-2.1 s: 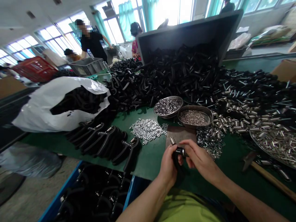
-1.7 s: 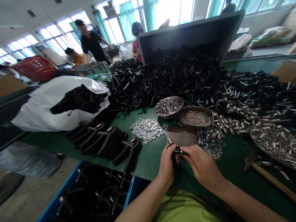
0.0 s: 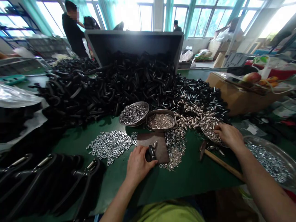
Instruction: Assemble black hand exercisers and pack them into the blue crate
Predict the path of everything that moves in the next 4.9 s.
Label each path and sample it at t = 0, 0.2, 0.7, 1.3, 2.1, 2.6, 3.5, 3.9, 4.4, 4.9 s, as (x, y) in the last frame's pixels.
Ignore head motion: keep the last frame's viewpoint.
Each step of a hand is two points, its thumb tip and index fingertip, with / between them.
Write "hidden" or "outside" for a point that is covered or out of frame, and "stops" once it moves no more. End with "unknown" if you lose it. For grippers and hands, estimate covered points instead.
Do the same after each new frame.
black exerciser handle with spring: (150, 155) (150, 154) (150, 154) (150, 155) (150, 155) (148, 163) (147, 166) (148, 158) stops
wooden-handled hammer: (219, 162) (219, 162) (219, 162) (219, 162) (219, 162) (219, 162) (219, 162) (219, 162) (216, 161) (164, 162)
left hand: (155, 160)/(149, 150) (155, 161)/(149, 150) (156, 162)/(149, 149) (155, 161)/(148, 151) (155, 160)/(151, 147) (141, 149)/(147, 151) (145, 154)/(151, 151) (157, 165)/(152, 148) stops
right hand: (215, 130)/(215, 131) (215, 128)/(217, 130) (160, 142)/(159, 143) (152, 153)/(147, 152) (186, 149)/(185, 150) (164, 157)/(162, 156) (154, 154)/(150, 148) (156, 151)/(151, 150) (213, 163)/(217, 162) (169, 155)/(162, 149)

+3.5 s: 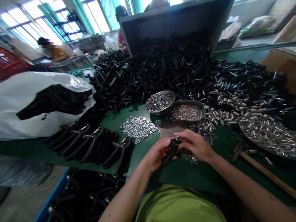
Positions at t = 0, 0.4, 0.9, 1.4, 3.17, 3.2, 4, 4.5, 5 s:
black exerciser handle with spring: (171, 152) (172, 146) (174, 146) (172, 146) hidden hidden (186, 154) (189, 167) (187, 168)
wooden-handled hammer: (261, 168) (261, 168) (261, 168) (194, 152) hidden hidden (257, 167) stops
left hand: (171, 141)/(175, 139) (180, 153)/(176, 137) (179, 155)/(173, 141) (179, 155)/(173, 141) (127, 93)/(128, 87) (127, 92)/(128, 87) unknown
right hand: (179, 143)/(175, 136) (180, 141)/(175, 139) (253, 170)/(260, 170) (196, 147)/(188, 140) unknown

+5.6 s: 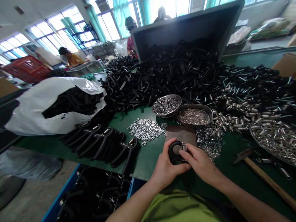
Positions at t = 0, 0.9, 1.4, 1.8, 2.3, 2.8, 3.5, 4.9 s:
black exerciser handle with spring: (189, 169) (184, 156) (183, 155) stops
adjusting screw with black knob: (188, 153) (187, 145) stops
black hooked exerciser handle: (173, 160) (173, 141) (173, 147) (173, 147) (173, 147) (173, 147) (173, 147) (171, 139)
left hand: (189, 167)/(176, 140) (180, 144)/(176, 130) (207, 149)/(207, 146) (211, 155)/(210, 153) (212, 168)/(212, 166) (213, 166)/(213, 165) (210, 162)/(212, 164) (173, 139)/(174, 142)
right hand: (180, 149)/(182, 155) (190, 136)/(191, 138) (284, 147)/(284, 150) outside/(293, 142) (257, 149)/(249, 149) (253, 146)/(248, 147) (270, 142)/(262, 139) (183, 131)/(180, 130)

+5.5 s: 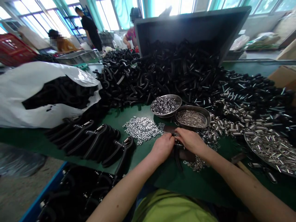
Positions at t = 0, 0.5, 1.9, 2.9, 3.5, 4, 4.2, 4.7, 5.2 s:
black exerciser handle with spring: (178, 158) (178, 158) (162, 145) (165, 150) (165, 150) (167, 145) (167, 146) (167, 147) hidden
adjusting screw with black knob: (183, 147) (184, 147) (163, 137) (164, 139) (164, 139) hidden hidden hidden hidden
black hooked exerciser handle: (169, 141) (168, 141) (174, 149) (177, 153) stops
wooden-handled hammer: (250, 174) (257, 178) (266, 184) stops
left hand: (174, 141)/(173, 142) (170, 149)/(176, 141) (176, 151)/(177, 146) (212, 166)/(212, 166) (206, 160)/(208, 160) (167, 142)/(166, 145) (164, 142)/(164, 144) (168, 139)/(168, 141) (173, 141)/(172, 142)
right hand: (178, 136)/(176, 134) (253, 181)/(253, 177) (255, 178)/(254, 168) (216, 159)/(214, 159) (220, 152)/(218, 151) (182, 135)/(180, 136) (178, 134)/(177, 135) stops

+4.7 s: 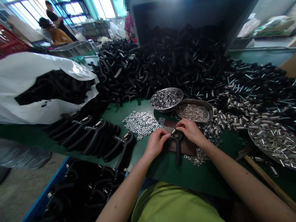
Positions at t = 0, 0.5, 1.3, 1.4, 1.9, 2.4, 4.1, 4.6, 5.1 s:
wooden-handled hammer: (265, 177) (265, 177) (267, 177) (265, 174) (200, 136) (197, 138) (260, 168) stops
left hand: (169, 135)/(168, 136) (173, 136)/(173, 137) (176, 137)/(175, 137) (176, 137)/(175, 136) (176, 137)/(173, 136) (176, 139)/(173, 134) (145, 129)/(146, 123) (200, 85)/(198, 80) (202, 73)/(198, 71)
right hand: (177, 127)/(176, 129) (177, 128)/(176, 129) (271, 189)/(269, 181) (264, 180)/(262, 175) (205, 141)/(198, 127) (200, 142)/(192, 130) (211, 171)/(211, 164) unknown

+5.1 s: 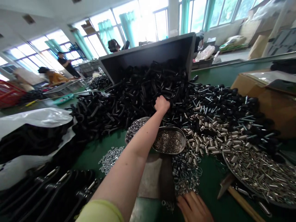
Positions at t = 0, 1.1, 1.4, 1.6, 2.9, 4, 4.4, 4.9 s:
black exerciser handle: hidden (116, 191) (126, 175) (127, 180) outside outside outside outside
silver coil spring: hidden (203, 160) (190, 163) (172, 180) (148, 211) outside (150, 200) (155, 203)
left hand: (167, 102)/(165, 100) (124, 189)/(126, 185) (123, 179)/(126, 177) (126, 176)/(129, 173) outside/(148, 221) outside (150, 216)/(156, 221) (154, 214)/outside

